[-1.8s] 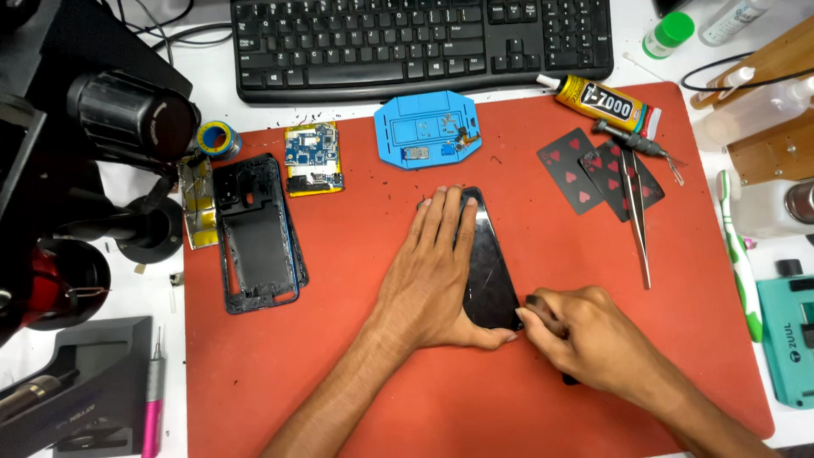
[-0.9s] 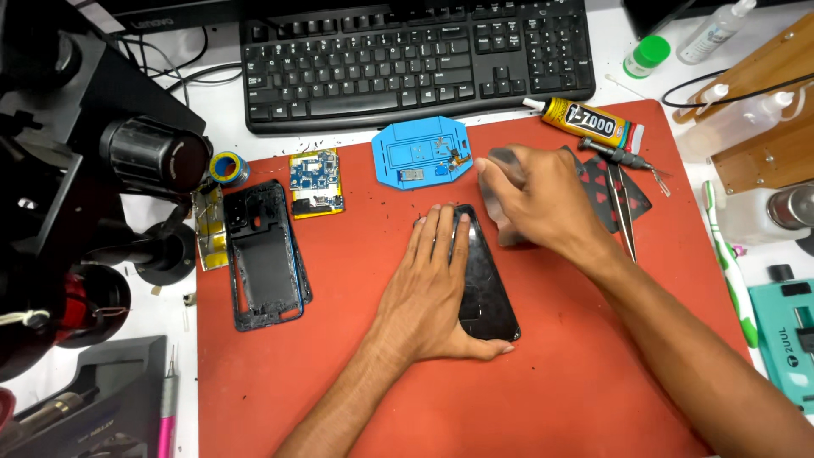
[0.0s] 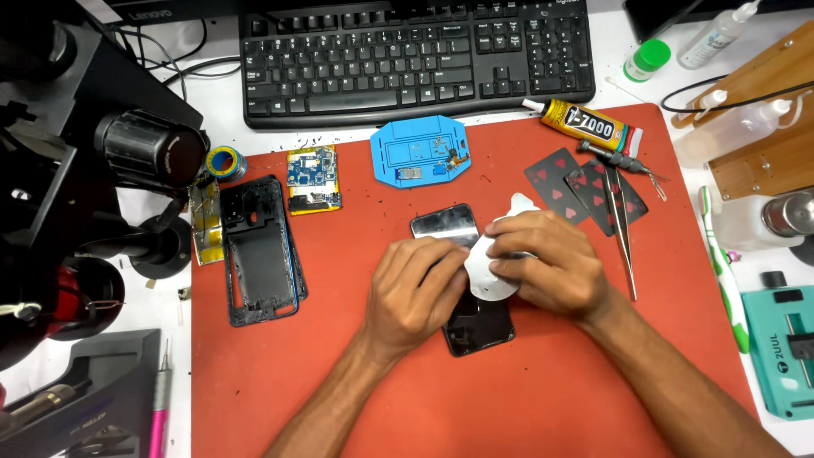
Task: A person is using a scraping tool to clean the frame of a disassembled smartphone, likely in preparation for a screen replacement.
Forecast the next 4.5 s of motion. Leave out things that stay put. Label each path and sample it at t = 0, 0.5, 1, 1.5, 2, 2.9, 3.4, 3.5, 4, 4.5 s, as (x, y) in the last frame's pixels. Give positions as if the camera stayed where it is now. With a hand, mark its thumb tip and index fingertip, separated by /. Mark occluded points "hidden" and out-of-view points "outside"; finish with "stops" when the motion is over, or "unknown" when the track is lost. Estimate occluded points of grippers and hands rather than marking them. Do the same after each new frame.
left hand: (467, 267)/(466, 251) (457, 257)/(459, 255) (444, 247)/(441, 254) (453, 255)/(459, 265) (441, 256)/(451, 267) (451, 258)/(455, 264) (444, 259)/(450, 266) (444, 259)/(447, 265) (448, 258)/(452, 259) (423, 255)/(428, 267)
right hand: (495, 257)/(492, 268) (473, 255)/(477, 259) (474, 256)/(479, 241) (477, 253)/(483, 237) (478, 258)/(484, 244) (475, 257)/(482, 248) (474, 258)/(482, 254) (475, 261)/(482, 254) (474, 261)/(477, 256) (479, 255)/(483, 247)

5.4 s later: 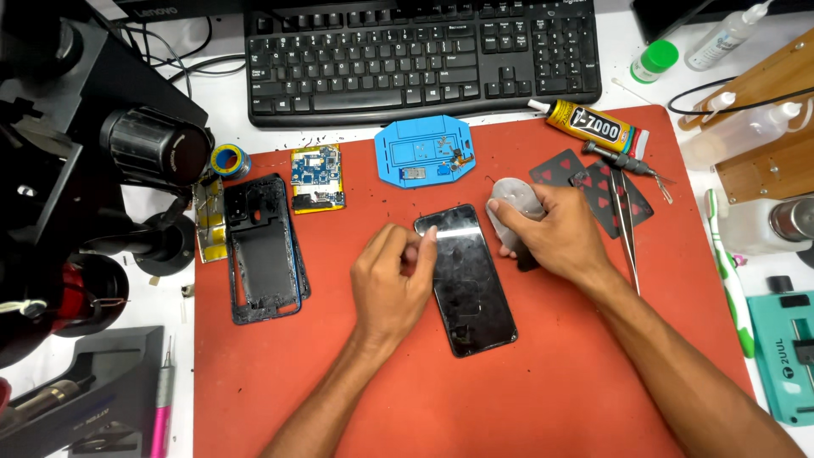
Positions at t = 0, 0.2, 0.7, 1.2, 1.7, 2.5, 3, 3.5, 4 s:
thin flat metal scraping tool: (515, 216) (506, 215) (498, 212) (499, 210) (486, 208) (527, 306) (523, 294) (491, 214) (534, 322)
left hand: (434, 234)/(424, 250) (457, 244)/(440, 230) (512, 318)/(464, 214) (509, 358)/(468, 217) stops
right hand: (493, 208)/(503, 228) (484, 209)/(492, 223) (477, 212)/(484, 222) (474, 204)/(487, 219) (468, 210)/(481, 220) (504, 310)/(526, 335) (507, 293)/(531, 320) (475, 209)/(497, 230) (512, 320)/(540, 349)

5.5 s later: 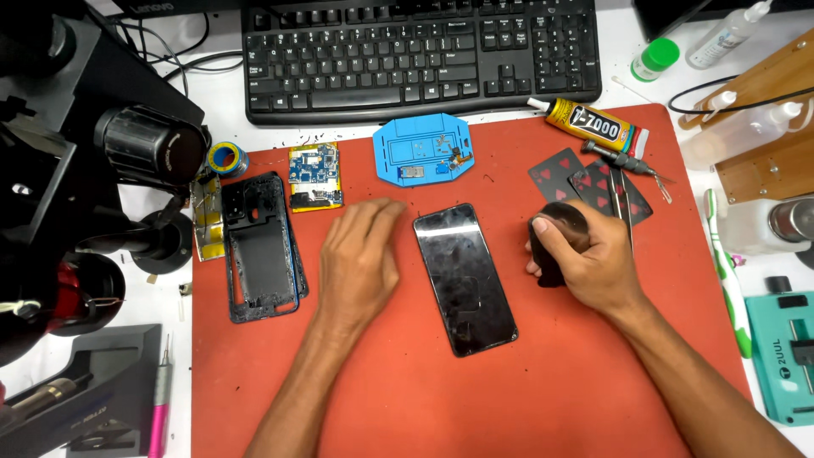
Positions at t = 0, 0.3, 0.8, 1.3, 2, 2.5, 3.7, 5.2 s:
thin flat metal scraping tool: (557, 240) (556, 240) (559, 238) (553, 238) (504, 211) (499, 212) (530, 328) (525, 282)
left hand: (382, 231)/(403, 207) (525, 348)/(485, 233) (475, 306)/(417, 185) (493, 354)/(471, 220) (494, 357)/(457, 221) stops
right hand: (528, 222)/(526, 242) (536, 223)/(542, 238) (540, 219)/(542, 234) (539, 226)/(541, 236) (481, 195)/(496, 216) (478, 202)/(493, 223) (512, 327)/(539, 354) (507, 271)/(540, 297)

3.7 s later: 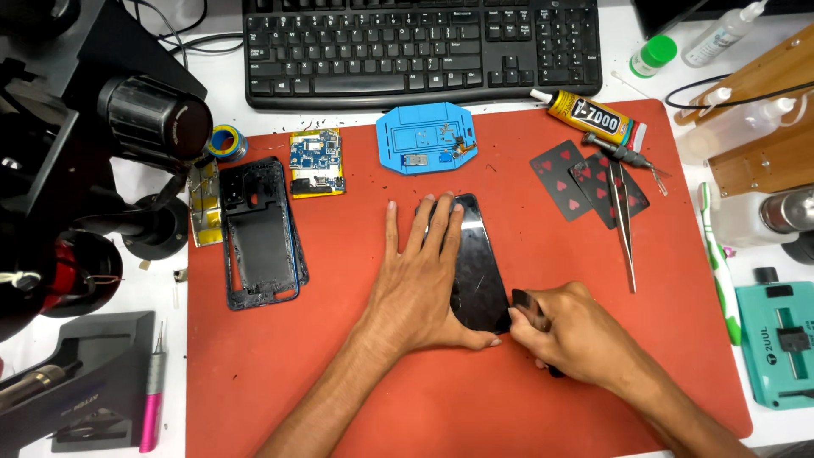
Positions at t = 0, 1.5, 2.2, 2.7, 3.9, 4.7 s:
thin flat metal scraping tool: (532, 317) (528, 271) (539, 313) (537, 306) (514, 266) (493, 203)
right hand: (513, 316)/(541, 342) (510, 259)/(543, 285) (515, 307)/(558, 327) (513, 296)/(544, 324) (497, 261)/(534, 280) (476, 193)/(497, 217)

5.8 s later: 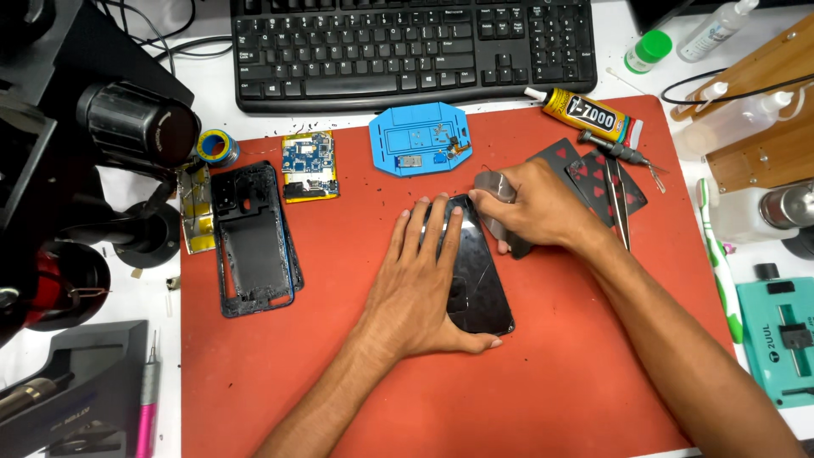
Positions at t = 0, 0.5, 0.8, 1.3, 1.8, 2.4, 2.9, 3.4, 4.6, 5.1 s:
thin flat metal scraping tool: (497, 204) (495, 201) (499, 219) (525, 301) (522, 296) (492, 203) (513, 263) (525, 300) (510, 234) (498, 260)
left hand: (498, 345)/(458, 210) (497, 345)/(459, 208) (497, 345)/(460, 210) (496, 343)/(462, 211) (495, 343)/(461, 210) (496, 346)/(460, 212) (493, 344)/(463, 212) (495, 343)/(463, 211) (473, 258)/(461, 235) (462, 262)/(473, 249)
right hand: (472, 193)/(503, 223) (475, 197)/(502, 227) (480, 215)/(510, 238) (506, 299)/(548, 317) (503, 294)/(546, 315) (471, 196)/(495, 222) (493, 258)/(528, 285) (504, 297)/(545, 323) (498, 253)/(491, 253) (487, 246)/(484, 257)

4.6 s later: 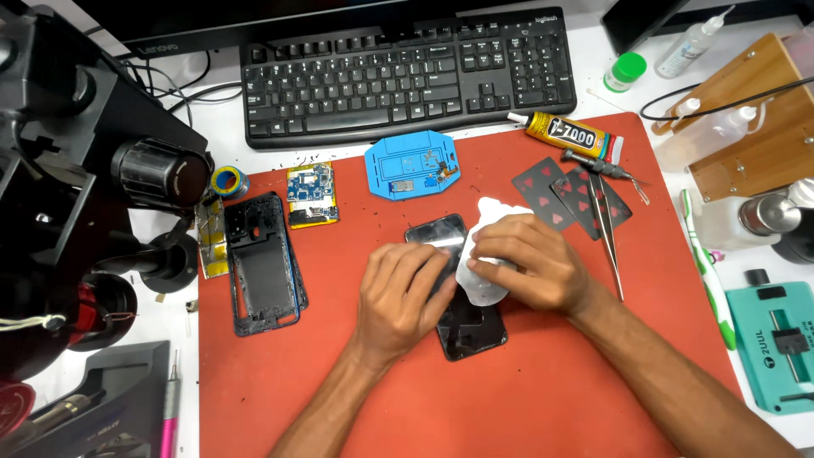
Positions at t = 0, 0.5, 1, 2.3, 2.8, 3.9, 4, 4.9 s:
thin flat metal scraping tool: (490, 252) (478, 276) (492, 241) (474, 273) (474, 279) (500, 236) (500, 238) (486, 225)
left hand: (460, 275)/(448, 253) (445, 279)/(456, 267) (402, 239)/(404, 234) (448, 274)/(449, 273) (449, 273)/(448, 287) (457, 276)/(435, 246) (479, 311)/(452, 240) (498, 360)/(442, 227)
right hand: (478, 270)/(475, 270) (466, 263)/(467, 274) (473, 246)/(479, 231) (457, 260)/(459, 264) (459, 263)/(458, 265) (478, 231)/(480, 231) (480, 229)/(482, 233) (466, 214)/(478, 237)

